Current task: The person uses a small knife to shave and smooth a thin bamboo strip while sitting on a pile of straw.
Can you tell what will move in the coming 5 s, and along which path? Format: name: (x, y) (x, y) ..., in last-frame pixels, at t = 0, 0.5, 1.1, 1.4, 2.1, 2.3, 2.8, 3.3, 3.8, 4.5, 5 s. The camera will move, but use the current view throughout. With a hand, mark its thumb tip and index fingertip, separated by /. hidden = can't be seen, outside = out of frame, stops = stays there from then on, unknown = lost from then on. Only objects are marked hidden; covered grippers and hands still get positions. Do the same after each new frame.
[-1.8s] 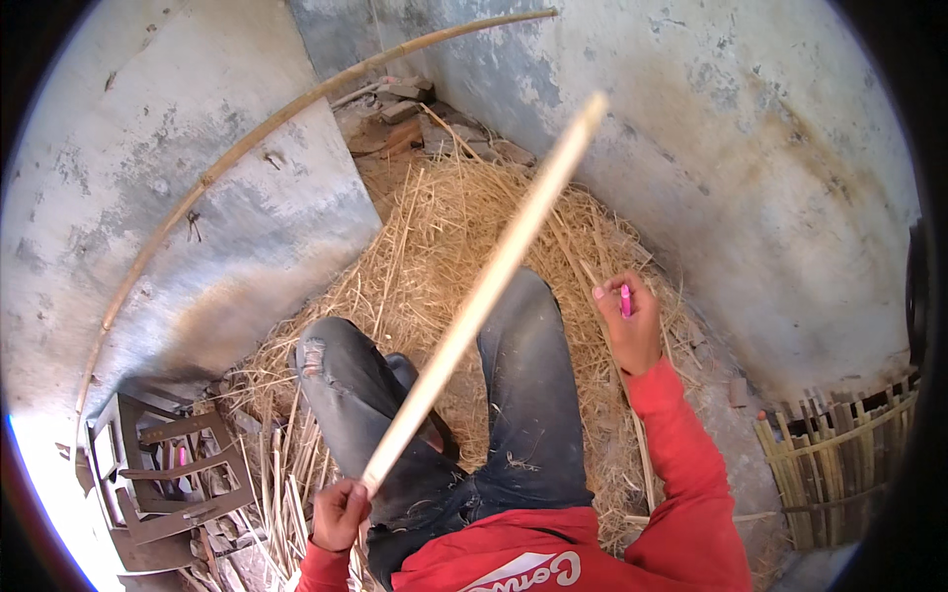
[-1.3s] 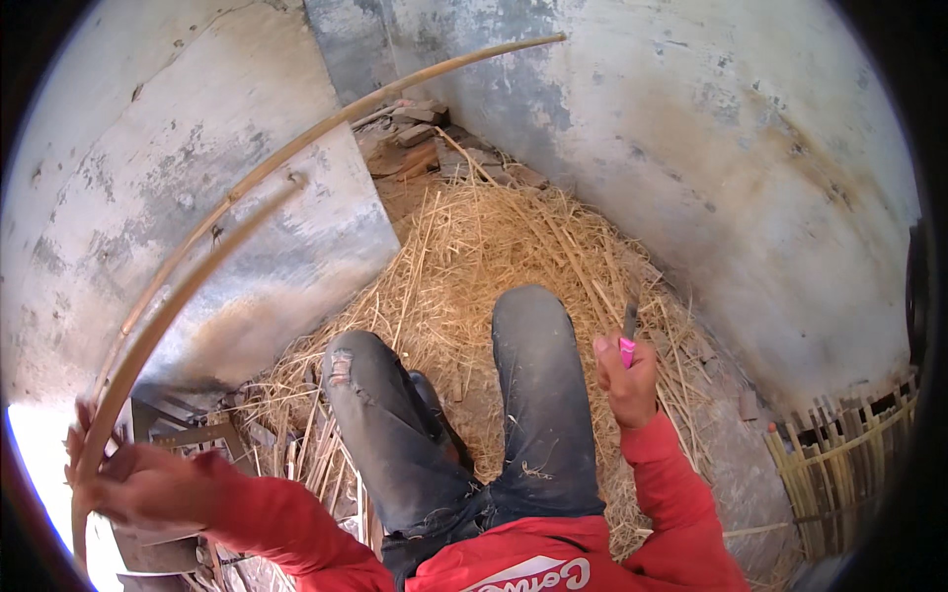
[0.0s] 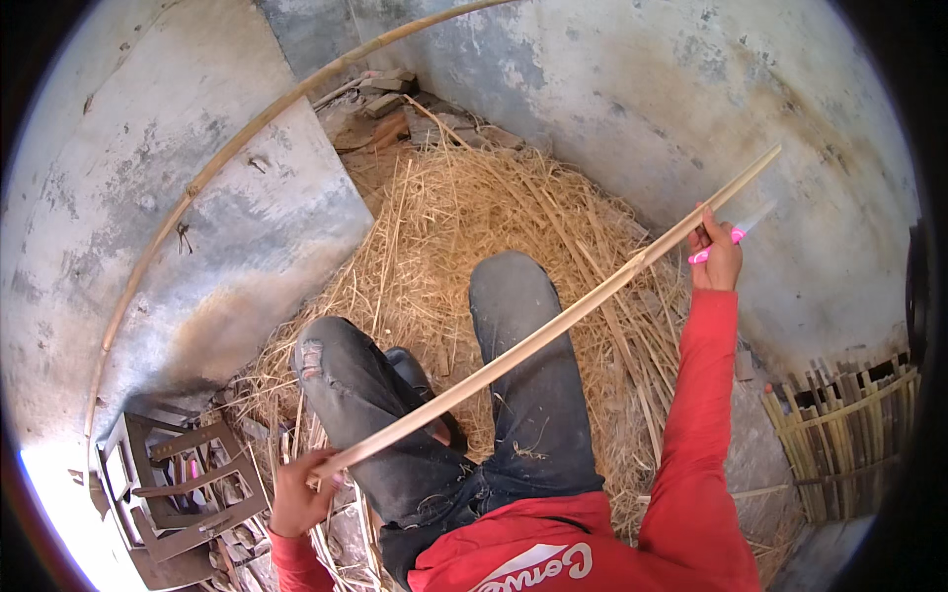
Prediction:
thin flat bamboo strip: (560, 324) (552, 251) (562, 237) (530, 201) (544, 207) (541, 208) (536, 215) (550, 263) (541, 261) (531, 303) (529, 310)
small knife with pink handle: (735, 235) (672, 254) (568, 335) (545, 343) (563, 389) (559, 385) (550, 380) (572, 341) (610, 322) (572, 305) (581, 300)
left hand: (344, 474)/(330, 453) (434, 456)/(436, 466) (486, 450)/(492, 456) (504, 403)/(503, 406) (511, 396)/(508, 382) (503, 399)/(502, 387) (489, 410)/(490, 401) (455, 478)/(458, 471) (455, 462)/(458, 456) (378, 488)/(383, 491) (359, 493)/(356, 507)
right hand: (708, 210)/(710, 216) (661, 226)/(646, 244) (565, 349)/(571, 376) (536, 358)/(554, 375) (558, 401)/(587, 408) (556, 396)/(586, 401) (544, 393)/(576, 394) (567, 351)/(591, 370) (601, 340)/(603, 331) (569, 308)/(564, 278) (578, 306)/(577, 274)

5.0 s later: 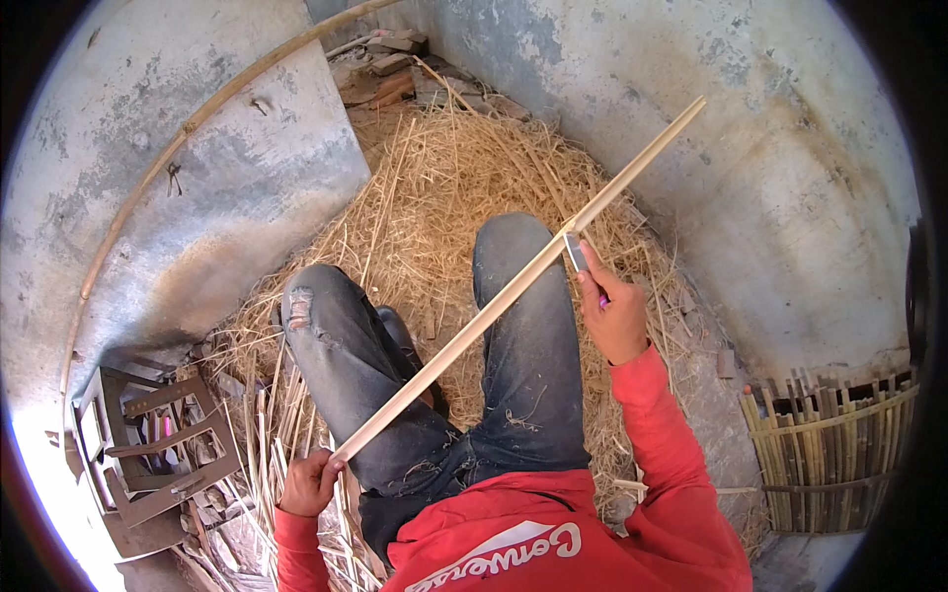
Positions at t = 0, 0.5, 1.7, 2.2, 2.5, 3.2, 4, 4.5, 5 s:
thin flat bamboo strip: (526, 277) (527, 274) (529, 279) (541, 266) (543, 258) (542, 255) (544, 253) (539, 230) (549, 184)
small knife with pink handle: (585, 271) (581, 282) (559, 316) (536, 348) (570, 305) (534, 342) (518, 369) (529, 378) (566, 298)
left hand: (338, 458)/(334, 473) (343, 460)/(340, 475) (364, 464)/(362, 480) (390, 461)/(389, 478) (392, 453)/(391, 471) (399, 452)/(399, 470) (410, 449)/(411, 467) (410, 453)/(413, 472) (463, 377)/(461, 393)
right hand: (581, 276)/(584, 244) (579, 291)/(578, 260) (560, 316)/(554, 287) (543, 349)/(529, 337) (567, 308)/(556, 288) (546, 347)/(533, 319) (528, 378)/(508, 347) (525, 384)/(513, 353) (560, 308)/(556, 273)

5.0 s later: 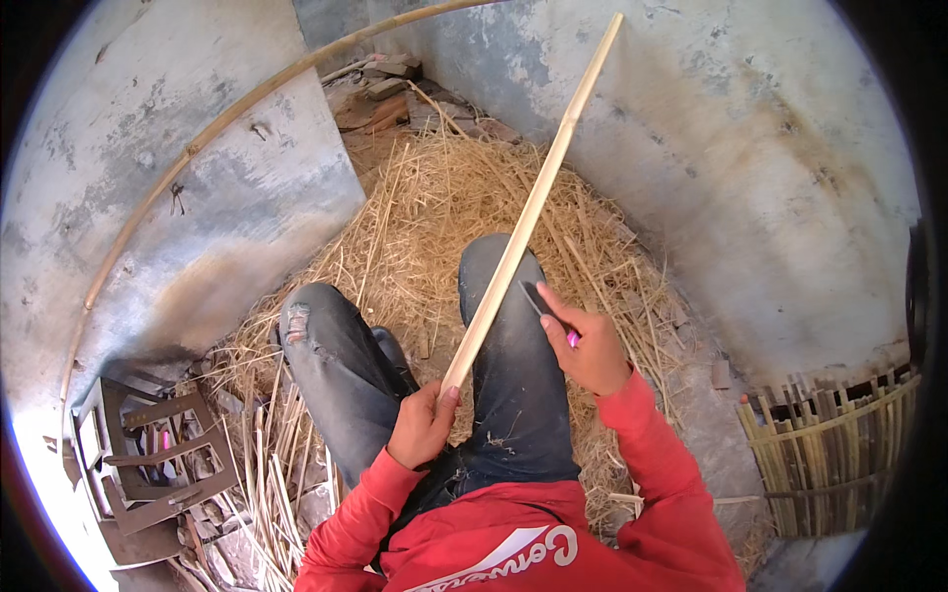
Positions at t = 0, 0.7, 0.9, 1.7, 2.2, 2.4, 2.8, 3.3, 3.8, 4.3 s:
small knife with pink handle: (551, 314) (544, 283) (540, 301) (506, 340) (511, 345) (532, 319) (500, 362) (498, 363) (502, 356) (499, 381)
left hand: (454, 391)/(452, 406) (457, 383)/(455, 399) (458, 386)/(457, 401) (451, 382)/(458, 407) (445, 377)/(466, 402) (443, 377)/(465, 402) (445, 377)/(467, 403) (443, 379)/(467, 390) (447, 384)/(459, 381) (449, 386)/(459, 382)
right hand: (545, 323)/(541, 290) (548, 307)/(539, 276) (546, 311)/(537, 280) (519, 354)/(502, 326) (526, 357)/(511, 332) (530, 342)/(515, 309) (519, 374)/(504, 342) (511, 378)/(499, 345) (516, 372)/(500, 340) (511, 395)/(497, 363)

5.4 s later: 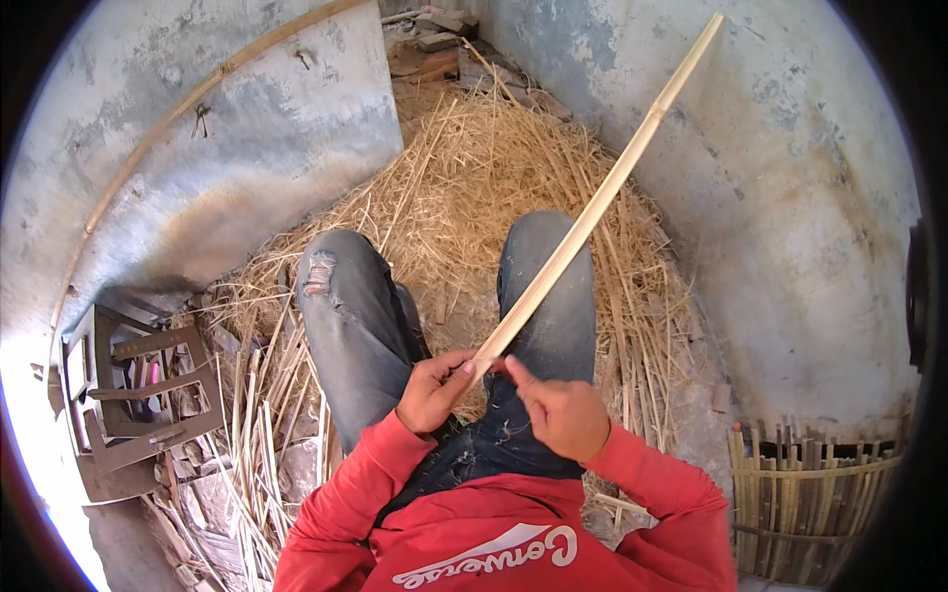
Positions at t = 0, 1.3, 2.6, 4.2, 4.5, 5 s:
thin flat bamboo strip: (601, 198) (612, 156) (585, 193) (597, 192) stops
small knife with pink handle: (512, 380) (593, 292) (608, 233) (627, 195) (620, 193) (616, 204)
left hand: (469, 365)/(488, 358) (518, 329)/(518, 318) (484, 395)/(480, 350) stops
right hand: (529, 391)/(516, 355) (595, 310)/(595, 269) (617, 247)/(610, 214) (627, 209)/(621, 174) (624, 214)/(613, 179) (619, 224)/(609, 184)

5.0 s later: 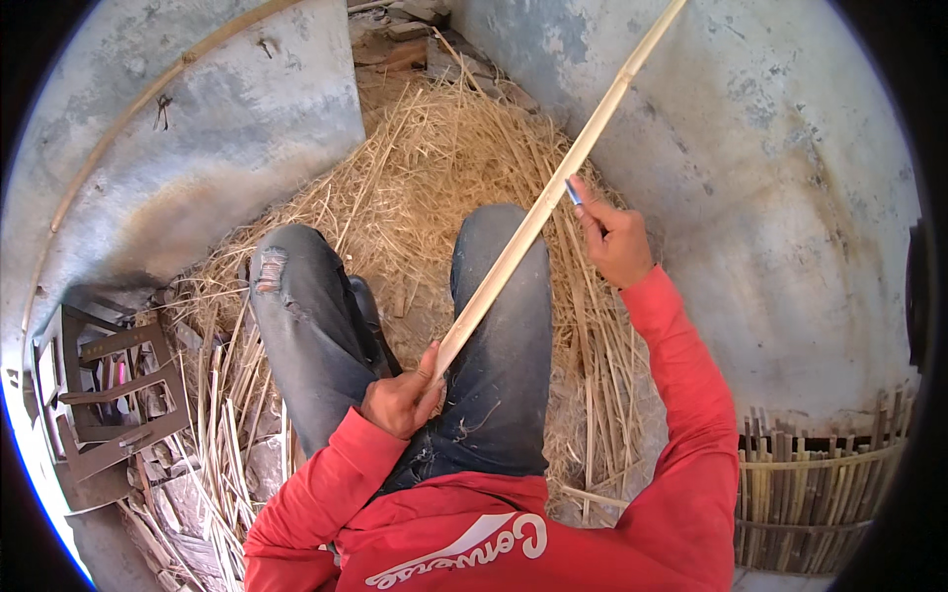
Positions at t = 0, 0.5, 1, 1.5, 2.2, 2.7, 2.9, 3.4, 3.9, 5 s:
small knife with pink handle: (576, 198) (577, 203) (542, 240) (547, 225) (518, 287) (537, 256) (500, 313) (485, 336) (494, 313) (456, 385)
right hand: (579, 219)/(570, 178) (579, 225)/(566, 189) (551, 252)/(539, 218) (555, 249)/(544, 210) (532, 297)/(515, 268) (535, 287)/(524, 251) (516, 322)/(501, 291) (500, 356)/(483, 324) (503, 338)/(490, 301) (475, 395)/(456, 366)

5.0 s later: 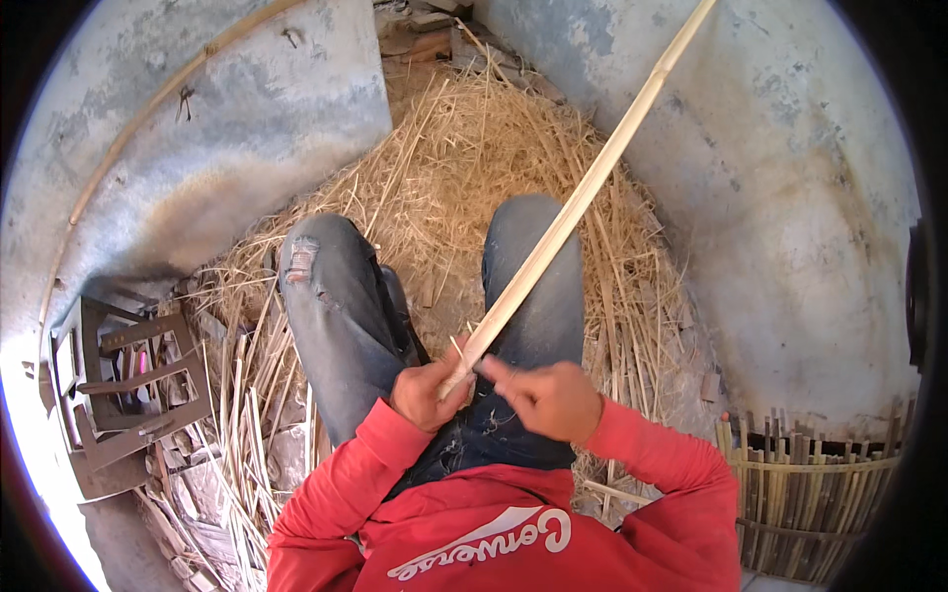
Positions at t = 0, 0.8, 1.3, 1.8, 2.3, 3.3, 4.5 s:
thin flat bamboo strip: (587, 191) (572, 169) (571, 174) (572, 177) stops
small knife with pink handle: (490, 376) (582, 243) (570, 239) (530, 313) (529, 308) (513, 334) (549, 316)
left hand: (469, 381)/(461, 333) (494, 352)/(486, 326) (477, 371)/(476, 383) (477, 364)/(472, 393) (477, 365)/(472, 394) (475, 359)/(473, 390) (465, 361)/(473, 393)
right hand: (509, 386)/(492, 357) (594, 264)/(582, 230) (574, 250)/(569, 225) (541, 327)/(526, 298) (542, 324)/(528, 294) (529, 355)/(511, 324) (539, 332)/(541, 297)

